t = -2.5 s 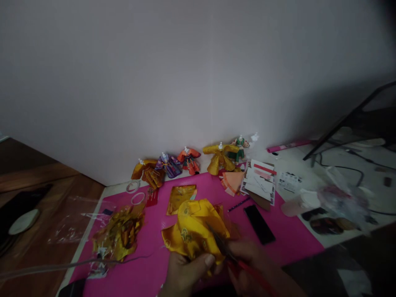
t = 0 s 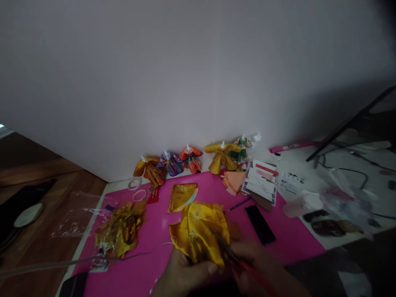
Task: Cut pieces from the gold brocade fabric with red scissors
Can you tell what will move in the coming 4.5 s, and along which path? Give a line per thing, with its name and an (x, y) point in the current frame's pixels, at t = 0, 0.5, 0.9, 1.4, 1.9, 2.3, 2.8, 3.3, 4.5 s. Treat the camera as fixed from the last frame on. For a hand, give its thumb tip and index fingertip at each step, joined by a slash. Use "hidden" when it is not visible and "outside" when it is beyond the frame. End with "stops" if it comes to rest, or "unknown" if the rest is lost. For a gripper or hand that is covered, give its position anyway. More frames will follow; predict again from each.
left hand: (218, 272)/(220, 244) (216, 270)/(219, 244) (217, 270)/(220, 245) (218, 271)/(219, 247) (220, 277)/(221, 258) (221, 277)/(220, 259) (221, 278)/(221, 256) (217, 279)/(220, 259) (217, 272)/(218, 258)
right hand: (232, 287)/(222, 256) (233, 287)/(219, 263) (234, 283)/(219, 257) (234, 282)/(224, 260) (236, 280)/(222, 258) (237, 281)/(221, 257) (236, 283)/(219, 267) (232, 280)/(220, 270) (232, 274)/(219, 256)

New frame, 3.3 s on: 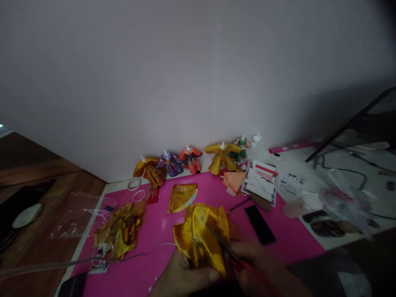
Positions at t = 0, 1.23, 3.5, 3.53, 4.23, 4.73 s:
gold brocade fabric: (202, 235) (201, 232) (220, 241) (220, 242) (218, 240) (215, 237)
red-handled scissors: (234, 257) (233, 254) (229, 220) (228, 219) (236, 214) (234, 206)
left hand: (217, 279)/(219, 259) (217, 273)/(218, 259) (209, 226)/(215, 217) (210, 227)/(217, 215) (210, 229)/(212, 229) (198, 228)/(192, 224)
right hand: (232, 280)/(220, 270) (231, 274)/(219, 256) (225, 224)/(225, 236) (225, 224)/(225, 236) (230, 219)/(232, 233) (228, 210)/(227, 219)

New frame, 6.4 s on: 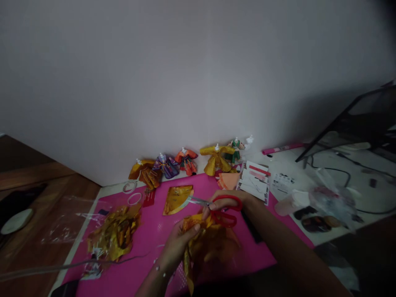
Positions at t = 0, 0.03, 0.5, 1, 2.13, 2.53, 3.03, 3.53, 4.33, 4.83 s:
gold brocade fabric: (207, 243) (207, 243) (203, 243) (201, 235) (205, 238) (209, 238) (210, 240) (212, 240) (215, 241) (215, 241)
red-handled scissors: (215, 206) (215, 206) (217, 201) (224, 244) (224, 250) (226, 243) (226, 242) (227, 239) (227, 240) (229, 243)
left hand: (203, 225)/(206, 220) (204, 225)/(206, 220) (201, 224)/(204, 220) (198, 219)/(200, 217) (205, 226)/(201, 219) (211, 224)/(205, 219) (211, 225)/(204, 217) (212, 225)/(206, 215) (215, 225)/(205, 211) (215, 225)/(204, 209)
right hand: (209, 209)/(211, 224) (209, 209)/(211, 224) (211, 197)/(205, 207) (219, 267)/(211, 261) (217, 266)/(216, 262) (221, 258)/(215, 259) (220, 254)/(214, 259) (221, 252)/(212, 254) (222, 251)/(215, 254) (228, 261)/(218, 246)

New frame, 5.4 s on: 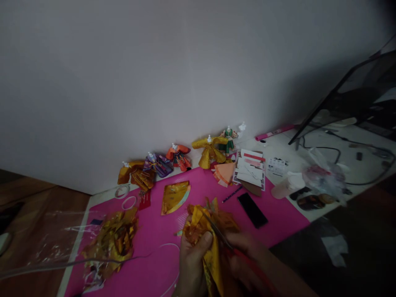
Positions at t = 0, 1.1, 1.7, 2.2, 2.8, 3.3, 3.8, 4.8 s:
gold brocade fabric: (214, 246) (212, 247) (201, 245) (193, 241) (189, 246) (190, 250) (193, 256) (192, 260)
red-handled scissors: (229, 246) (227, 246) (226, 246) (226, 245) (230, 251) (228, 253) stops
left hand: (213, 230)/(199, 210) (210, 235)/(198, 213) (198, 227)/(198, 224) (195, 220)/(194, 223) (187, 225)/(190, 223) (195, 235)/(193, 234) (198, 240)/(203, 238) (198, 246)/(201, 244)
right hand: (226, 269)/(219, 269) (229, 270)/(219, 262) (221, 259)/(218, 271) (228, 269)/(217, 252) (242, 275)/(219, 263) (232, 282)/(215, 277) (224, 287)/(214, 275) (225, 284)/(220, 284)

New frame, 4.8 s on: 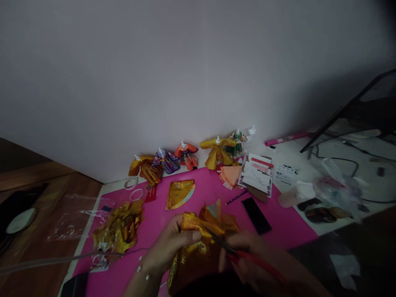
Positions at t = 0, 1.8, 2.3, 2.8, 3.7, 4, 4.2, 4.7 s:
gold brocade fabric: (198, 248) (190, 249) (190, 252) (192, 254) (191, 253) (190, 251) stops
left hand: (204, 236)/(206, 236) (199, 232)/(204, 223) (200, 232)/(197, 235) (207, 240)/(210, 238) (207, 238)/(211, 238) (205, 233)/(205, 231) (204, 232)/(200, 230) (203, 234)/(201, 231)
right hand: (228, 274)/(221, 276) (228, 276)/(227, 283) unknown

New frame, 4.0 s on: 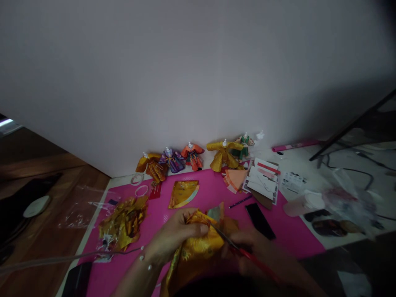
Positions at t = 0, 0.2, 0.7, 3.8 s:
gold brocade fabric: (198, 247) (197, 246) (196, 247) (209, 235)
red-handled scissors: (235, 247) (235, 247) (233, 248) (232, 232)
right hand: (231, 272)/(227, 266) (229, 276)/(234, 271) (227, 278)/(231, 274) (227, 239)/(219, 236)

